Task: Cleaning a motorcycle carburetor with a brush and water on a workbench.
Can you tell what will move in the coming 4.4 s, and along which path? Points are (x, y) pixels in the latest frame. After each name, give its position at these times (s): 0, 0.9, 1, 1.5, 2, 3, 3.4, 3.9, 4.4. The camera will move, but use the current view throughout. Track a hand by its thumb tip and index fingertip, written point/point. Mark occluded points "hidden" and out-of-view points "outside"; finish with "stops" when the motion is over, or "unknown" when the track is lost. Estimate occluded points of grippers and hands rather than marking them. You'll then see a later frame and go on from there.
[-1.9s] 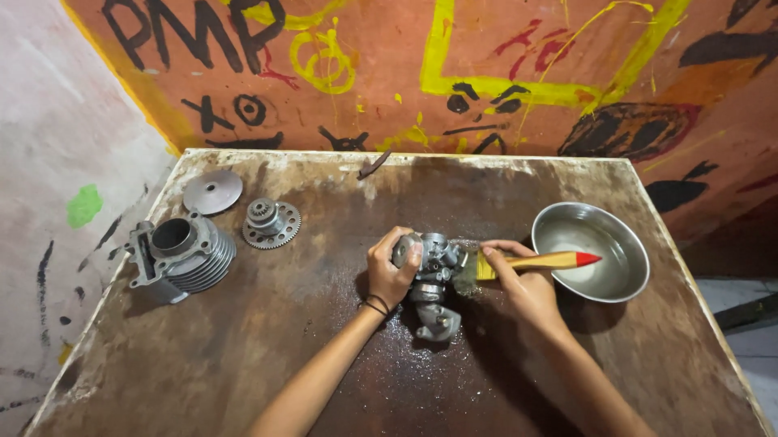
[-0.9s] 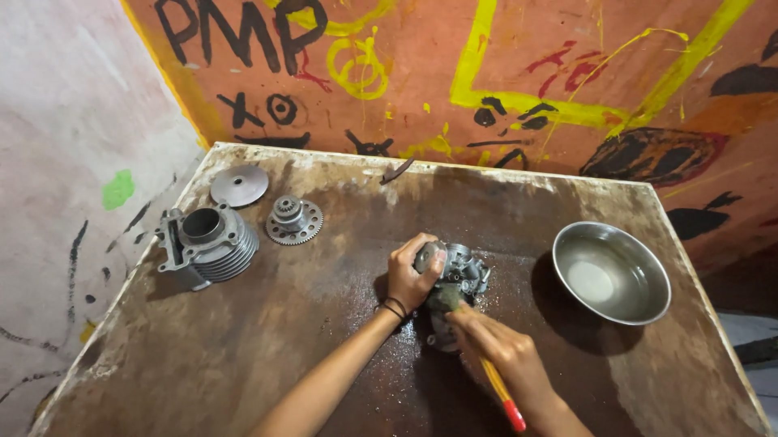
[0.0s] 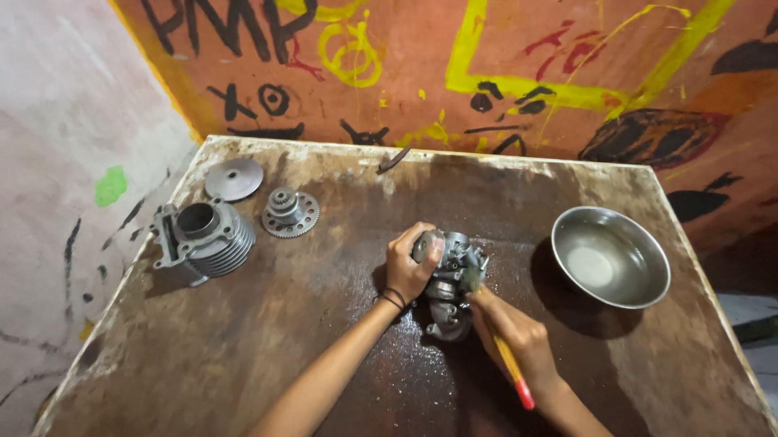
yellow paintbrush with red tip: (498, 340) (525, 320) (513, 345) (526, 322) (517, 332) (525, 326) (531, 319) (514, 338) (515, 336)
right hand: (477, 313)/(475, 295) (497, 298)/(496, 283) (491, 307)/(491, 290) (492, 302)/(494, 285) (484, 307)/(484, 289) (490, 306)/(488, 289) (499, 298)/(497, 282) (487, 308)/(488, 292) (488, 312)/(487, 293)

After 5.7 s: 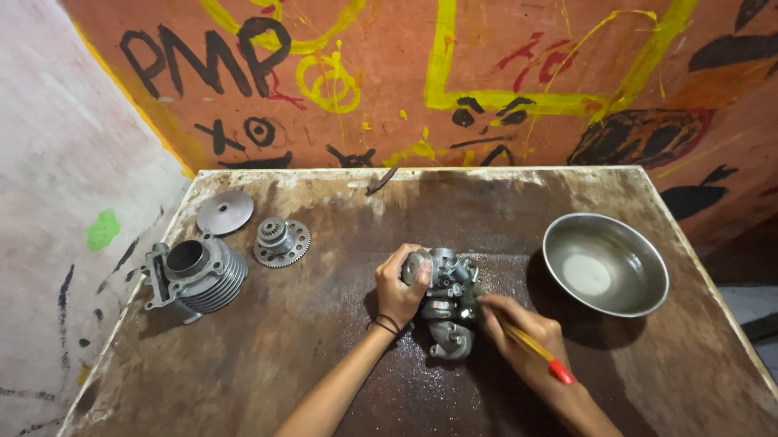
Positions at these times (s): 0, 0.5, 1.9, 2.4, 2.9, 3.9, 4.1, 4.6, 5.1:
silver metal carburetor: (442, 296) (443, 295) (440, 292) (441, 295) (443, 294) (429, 295) (426, 294) (434, 298) (428, 305)
yellow paintbrush with red tip: (518, 335) (504, 357) (503, 363) (503, 358) (512, 357) (517, 343) (516, 339) (513, 343) (522, 378)
left hand: (430, 262)/(424, 254) (429, 262)/(424, 255) (428, 262)/(422, 254) (429, 262)/(421, 254) (435, 258)/(425, 249) (432, 253)/(428, 247) (427, 249)/(425, 245) (421, 252)/(428, 251) (416, 254)/(431, 259)
right hand: (483, 316)/(482, 299) (475, 333)/(466, 313) (474, 338)/(460, 321) (473, 334)/(466, 318) (476, 330)/(470, 312) (483, 316)/(481, 300) (477, 320)/(473, 303) (484, 311)/(483, 297) (480, 337)/(479, 320)

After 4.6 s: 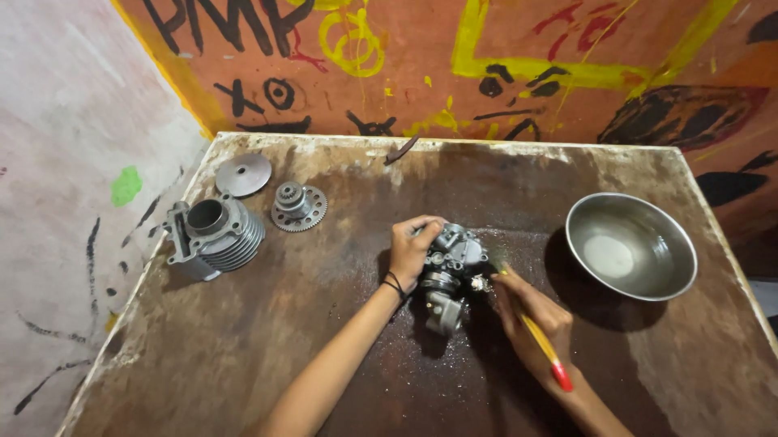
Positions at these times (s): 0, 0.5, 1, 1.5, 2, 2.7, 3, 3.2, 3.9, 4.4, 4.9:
yellow paintbrush with red tip: (526, 320) (534, 355) (518, 328) (515, 330) (515, 323) (519, 337) (522, 328) (520, 325) (523, 339) (519, 333) (664, 264)
right hand: (498, 287)/(498, 274) (493, 313)/(493, 296) (471, 311)/(475, 292) (468, 309)/(470, 287) (472, 311)/(472, 291) (489, 301)/(486, 280) (490, 300)/(488, 281) (487, 298)/(486, 278) (490, 304)/(489, 287) (483, 301)/(482, 283) (608, 243)/(612, 231)

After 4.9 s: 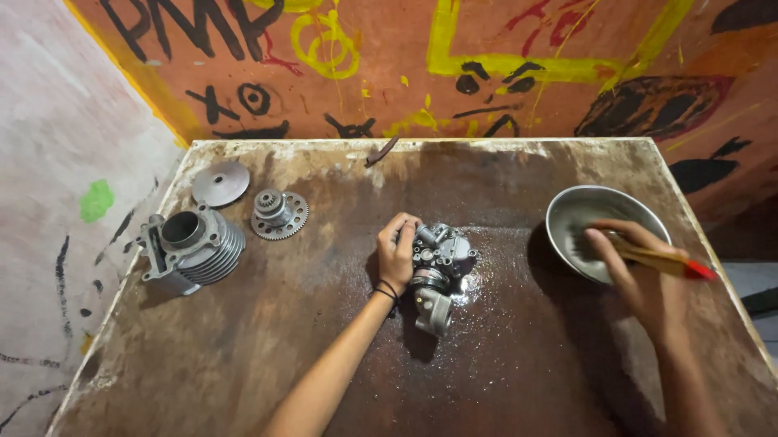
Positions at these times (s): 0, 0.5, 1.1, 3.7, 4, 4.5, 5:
yellow paintbrush with red tip: (644, 256) (755, 293) (503, 334) (498, 322) (498, 314) (508, 316) (506, 315)
left hand: (410, 223)/(419, 229) (411, 223)/(420, 228) (412, 222)/(420, 228) outside outside/(486, 431) (438, 224)/(442, 222) (421, 223)/(437, 220)
right hand: (590, 237)/(594, 225) (630, 218)/(639, 206) (473, 299)/(468, 274) (462, 298)/(459, 278) (465, 294)/(460, 276) (471, 297)/(469, 278) (471, 297)/(469, 279)

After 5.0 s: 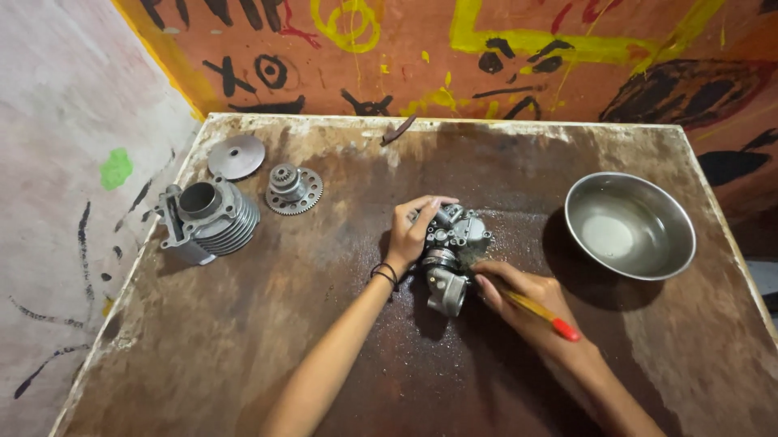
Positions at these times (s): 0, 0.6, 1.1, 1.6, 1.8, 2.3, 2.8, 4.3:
yellow paintbrush with red tip: (519, 299) (517, 209) (495, 202) (479, 205) (485, 191) (472, 220) (487, 222) (474, 209)
right hand: (483, 279)/(482, 262) (484, 199)/(490, 205) (475, 187)/(480, 212) (458, 192)/(488, 216) (462, 188)/(492, 210) (462, 210)/(483, 215) (459, 215)/(489, 228) (451, 201)/(483, 215)

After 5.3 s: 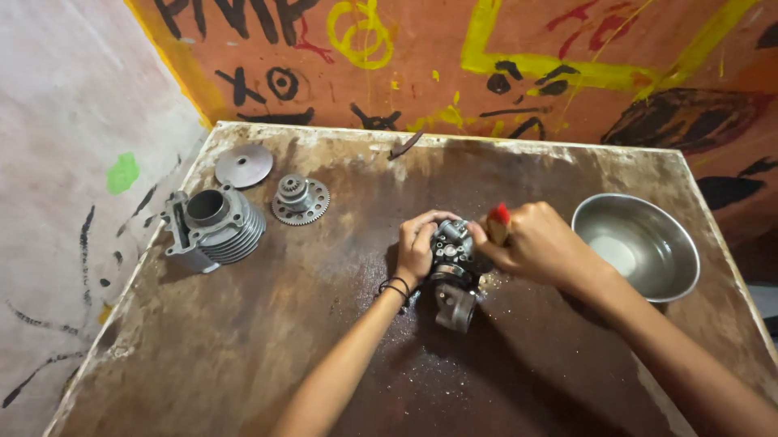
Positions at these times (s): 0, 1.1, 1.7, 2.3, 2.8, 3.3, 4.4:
yellow paintbrush with red tip: (495, 239) (524, 329) (525, 331) (533, 324) (526, 323) (534, 317) (549, 297)
right hand: (473, 227)/(506, 239) (491, 301)/(490, 284) (491, 298)/(484, 281) (495, 297)/(495, 280) (493, 295)/(491, 281) (495, 295)/(492, 279) (506, 292)/(500, 272)

